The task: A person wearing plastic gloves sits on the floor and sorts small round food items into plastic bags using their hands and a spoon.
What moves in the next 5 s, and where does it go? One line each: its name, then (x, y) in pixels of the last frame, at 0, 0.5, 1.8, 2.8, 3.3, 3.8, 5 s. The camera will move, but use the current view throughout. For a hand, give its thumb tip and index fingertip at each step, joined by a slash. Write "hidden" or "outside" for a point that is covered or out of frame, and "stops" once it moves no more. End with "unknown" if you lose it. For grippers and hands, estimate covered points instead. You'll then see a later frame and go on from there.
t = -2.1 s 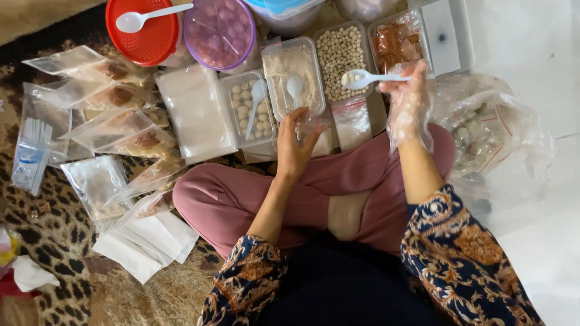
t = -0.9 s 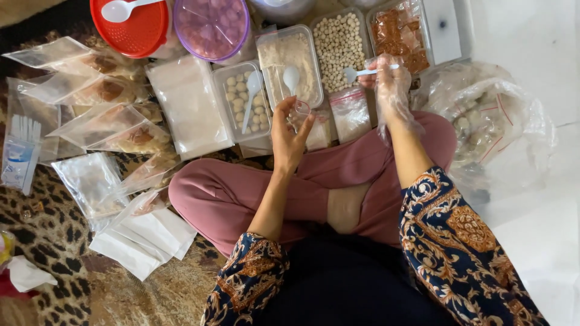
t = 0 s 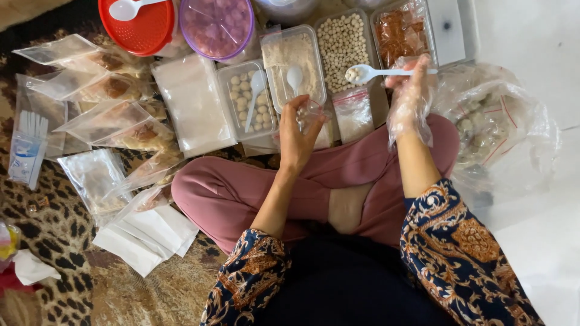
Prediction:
white plastic spoon: (384, 72) (354, 104) (372, 70) (379, 86) (350, 68) stops
small clear zip bag with red seal: (309, 116) (317, 111) (305, 112) (307, 107) (302, 116) (317, 146) (310, 208)
left hand: (324, 117)/(307, 97) (332, 116)/(316, 93) (316, 119)/(304, 99) (325, 109)/(307, 87) (319, 120)/(300, 98) (334, 157)/(319, 130) (312, 196)/(315, 184)
right hand: (426, 61)/(404, 68) (377, 96)/(359, 106) (394, 62)/(384, 63) (390, 95)/(376, 89) (355, 96)/(341, 90) (332, 148)/(334, 145) (309, 217)/(312, 219)

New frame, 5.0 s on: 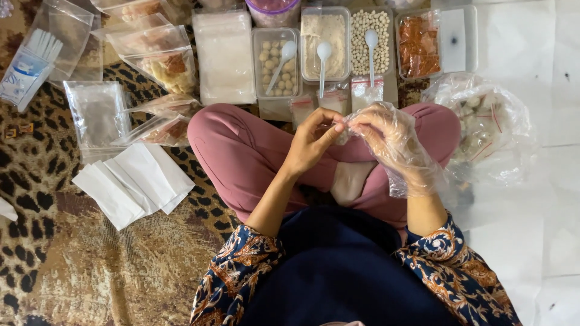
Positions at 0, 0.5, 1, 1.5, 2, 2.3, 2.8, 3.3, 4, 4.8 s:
left hand: (342, 127)/(344, 120) (345, 125)/(344, 124) (351, 139)/(349, 123) (350, 143)/(348, 129) (352, 144)/(350, 125) (352, 135)/(353, 127) (352, 130)/(355, 124) (355, 127)/(355, 123) (344, 115)/(347, 113) (340, 111)/(341, 112)
right hand: (350, 124)/(350, 129) (352, 120)/(353, 125) (360, 118)/(362, 120) (361, 111)/(364, 120) (363, 111)/(364, 119) (364, 110)/(366, 120) (362, 109)/(365, 121) (358, 112)/(361, 116) (355, 113)/(359, 107) (364, 105)/(364, 101)

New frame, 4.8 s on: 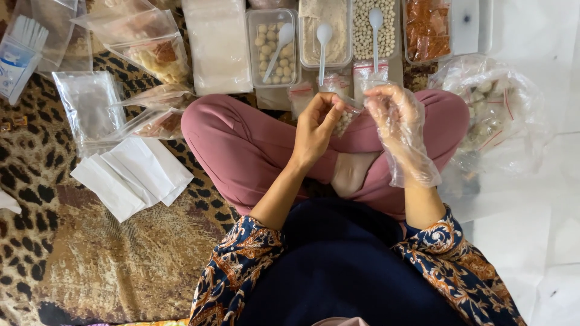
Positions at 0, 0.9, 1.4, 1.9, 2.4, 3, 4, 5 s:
small clear zip bag with red seal: (346, 118) (346, 122) (340, 112) (344, 113) (338, 74) (312, 7) (306, 7) (306, 7)
left hand: (339, 104)/(340, 105) (341, 106)/(350, 109) (350, 125)/(345, 117) (348, 129)/(341, 122) (297, 88)/(298, 77) (284, 66)/(289, 65) (292, 76)/(294, 73) (355, 108)/(362, 91)
right hand: (364, 99)/(364, 94) (360, 108)/(363, 115) (346, 114)/(355, 110) (343, 111)/(348, 107) (340, 55)/(341, 59) outside (395, 51)/(400, 37) (414, 32)/(418, 27)

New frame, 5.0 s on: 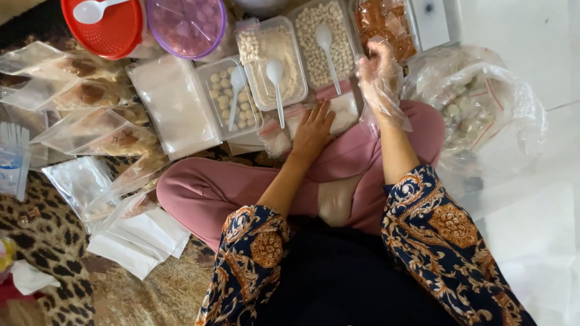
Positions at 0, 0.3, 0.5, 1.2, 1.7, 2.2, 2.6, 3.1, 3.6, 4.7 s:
small clear zip bag with red seal: hidden hidden hidden (313, 165) (302, 205) (292, 203) (285, 199) (274, 191) (300, 214) (289, 187)
left hand: (329, 131)/(331, 114) (333, 126)/(333, 116) (333, 115)/(332, 117) (313, 184)/(315, 183) (282, 199)/(287, 192) (280, 208)/(282, 205) (296, 209)/(293, 207) (286, 207)/(283, 209) (296, 216)/(290, 212) (315, 226)/(311, 224)
right hand: (362, 56)/(368, 45) (362, 57)/(365, 47) (365, 56)/(366, 47) (314, 149)/(316, 139) (293, 197)/(296, 184) (295, 207)/(303, 186) (293, 208)/(298, 203) (314, 192)/(316, 192) (298, 215)/(307, 217) (303, 196)/(304, 188)

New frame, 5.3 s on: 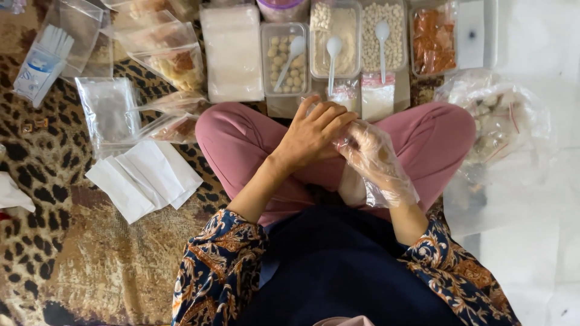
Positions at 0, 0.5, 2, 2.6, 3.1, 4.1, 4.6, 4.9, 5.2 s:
small clear zip bag with red seal: (332, 131) (308, 67) (228, 26) (238, 23) (250, 28) (261, 29) stops
round purple lid: (282, 2) (282, 2) (282, 2) outside outside stops
left hand: (343, 148)/(354, 114) (330, 90)/(323, 42) (235, 15)/(227, 15) (245, 13)/(236, 11) (256, 16)/(245, 19) (273, 20)/(246, 21) (273, 18)/(248, 19) (270, 17)/(248, 18) (278, 21)/(249, 16)
right hand: (329, 140)/(336, 136) (300, 63)/(304, 54) (271, 7)/outside outside outside outside outside outside outside

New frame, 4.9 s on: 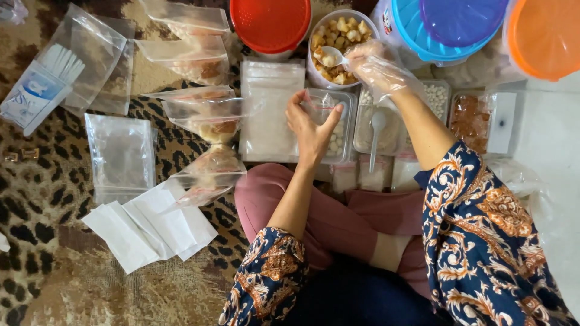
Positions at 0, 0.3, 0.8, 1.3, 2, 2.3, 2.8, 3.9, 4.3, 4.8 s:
small clear zip bag with red seal: (320, 108) (324, 108) (338, 111) (346, 114) (363, 116) (360, 114) (357, 116) (366, 117) (365, 115) (303, 89)
white plastic spoon: (346, 61) (357, 68) (356, 107) (360, 112) (385, 113) (384, 118) (374, 123) (387, 113) (387, 112) (388, 76)
left hand: (339, 108)/(305, 93) (344, 110)/(309, 93) (355, 119)/(324, 96) (366, 132)/(330, 89) (325, 106)/(344, 110) (322, 104)/(341, 108) (324, 104)/(340, 107) (353, 122)/(347, 96) (343, 113)/(349, 109) (275, 102)/(286, 96)
right hand: (354, 67)/(347, 72) (363, 71)/(355, 67) (364, 97)/(367, 100) (368, 114)/(372, 116) (398, 113)/(399, 111) (397, 121)/(398, 118) (387, 125)/(384, 122) (395, 114)/(396, 114) (396, 118)/(397, 111) (397, 80)/(390, 69)

